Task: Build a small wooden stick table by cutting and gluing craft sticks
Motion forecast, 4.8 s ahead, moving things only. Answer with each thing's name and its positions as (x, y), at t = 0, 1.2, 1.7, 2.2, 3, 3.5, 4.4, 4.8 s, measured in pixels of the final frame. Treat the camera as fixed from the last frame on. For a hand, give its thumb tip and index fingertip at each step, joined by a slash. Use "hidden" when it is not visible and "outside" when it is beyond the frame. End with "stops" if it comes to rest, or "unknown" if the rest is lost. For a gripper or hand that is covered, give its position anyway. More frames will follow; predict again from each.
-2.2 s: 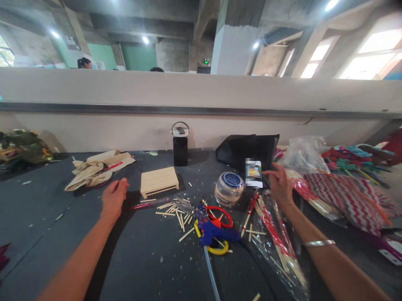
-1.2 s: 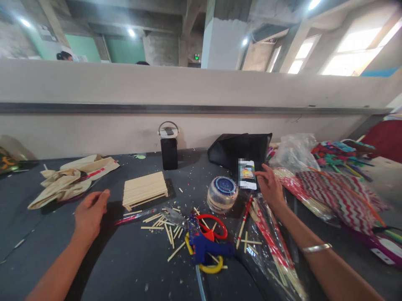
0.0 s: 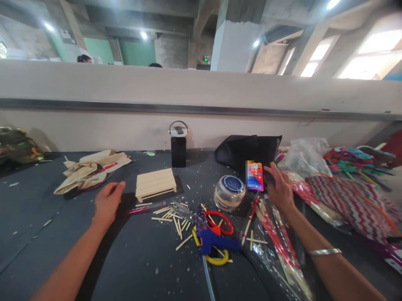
wooden stick table: (156, 183) (158, 184) (157, 183) (155, 179) (142, 283) outside (130, 299) (133, 295)
left hand: (125, 183)/(124, 189) (139, 187)/(140, 183) (140, 188)/(138, 183) (136, 187)/(135, 176) outside/(102, 288) outside outside outside

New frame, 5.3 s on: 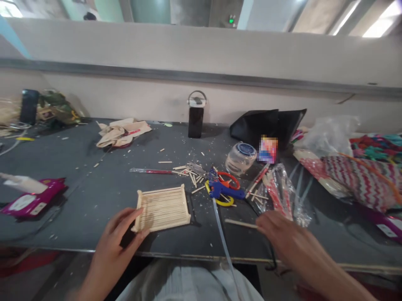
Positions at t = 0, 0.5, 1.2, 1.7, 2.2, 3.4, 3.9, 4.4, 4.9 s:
wooden stick: (244, 224) (189, 195) (157, 225) (161, 223) (159, 225) (231, 213) stops
long wooden stick: hidden hidden hidden hidden hidden (265, 184) (219, 209) (188, 240) (183, 242)
clear and red stick wrapper: hidden hidden hidden hidden hidden (265, 184) (219, 209) (209, 234) hidden
left hand: (144, 229)/(145, 211) (144, 231)/(145, 215) (142, 229)/(147, 225) (143, 229)/(147, 227) (144, 229)/(147, 226) (202, 249)/(216, 235) (205, 226)/(208, 217) (162, 246)/(165, 258) (164, 257)/(172, 259)
right hand: (268, 227)/(260, 233) (185, 216)/(182, 220) (175, 217)/(176, 222) (181, 202)/(178, 207) (175, 221)/(178, 224) (271, 179)/(261, 178) (243, 209)/(235, 207) (231, 230)/(222, 231) (251, 217)/(240, 216)

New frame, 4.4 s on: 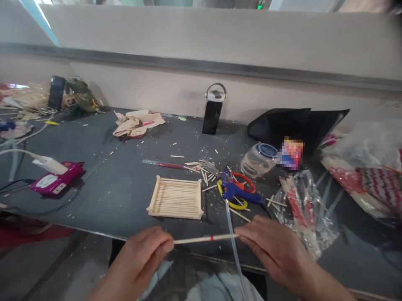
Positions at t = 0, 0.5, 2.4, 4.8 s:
long wooden stick: (198, 240) (191, 240) (219, 224) (224, 208)
clear and red stick wrapper: (221, 237) hidden (289, 222) (289, 222)
blue hot glue gun: (237, 191) (237, 191) (274, 146) (274, 146)
red and yellow scissors: (227, 180) (227, 180) (227, 180) (265, 257)
left hand: (171, 242)/(173, 254) (172, 252)/(179, 255) (215, 235)/(217, 244) (229, 210)/(230, 216)
right hand: (246, 236)/(235, 236) (268, 225)/(255, 222) (282, 153)/(272, 146) (262, 251)/(236, 247)

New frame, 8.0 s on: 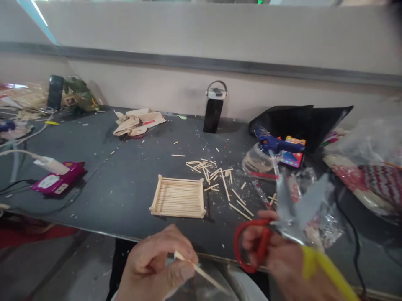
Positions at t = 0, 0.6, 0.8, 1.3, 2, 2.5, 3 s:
long wooden stick: (204, 274) (205, 244) (194, 227) (185, 218) (185, 218) (186, 218) (188, 219)
red and yellow scissors: (291, 232) (249, 233) (237, 222) (223, 210) (216, 208) (213, 206) (212, 210)
left hand: (194, 267)/(197, 261) (174, 240)/(173, 239) (162, 221)/(168, 222) (159, 211)/(158, 214) (162, 212)/(160, 217) (165, 221)/(177, 217) (173, 221)/(184, 210)
right hand: (257, 252)/(249, 221) (228, 243)/(227, 223) (220, 227)/(221, 209) (214, 221)/(210, 204) (209, 220)/(205, 204) (207, 219)/(204, 204) (206, 223)/(204, 207)

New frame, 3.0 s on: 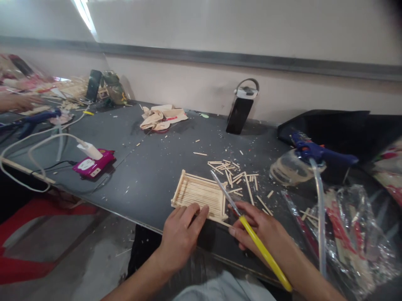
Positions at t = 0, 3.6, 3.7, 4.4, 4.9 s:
long wooden stick: (212, 219) (264, 192) (272, 188) (278, 212) hidden
red and yellow scissors: (239, 214) hidden (295, 256) (290, 243) (283, 243)
left hand: (197, 218)/(209, 209) (260, 195)/(260, 201) (266, 192)/(267, 201) (265, 217)/(274, 232) (244, 225)/(255, 228)

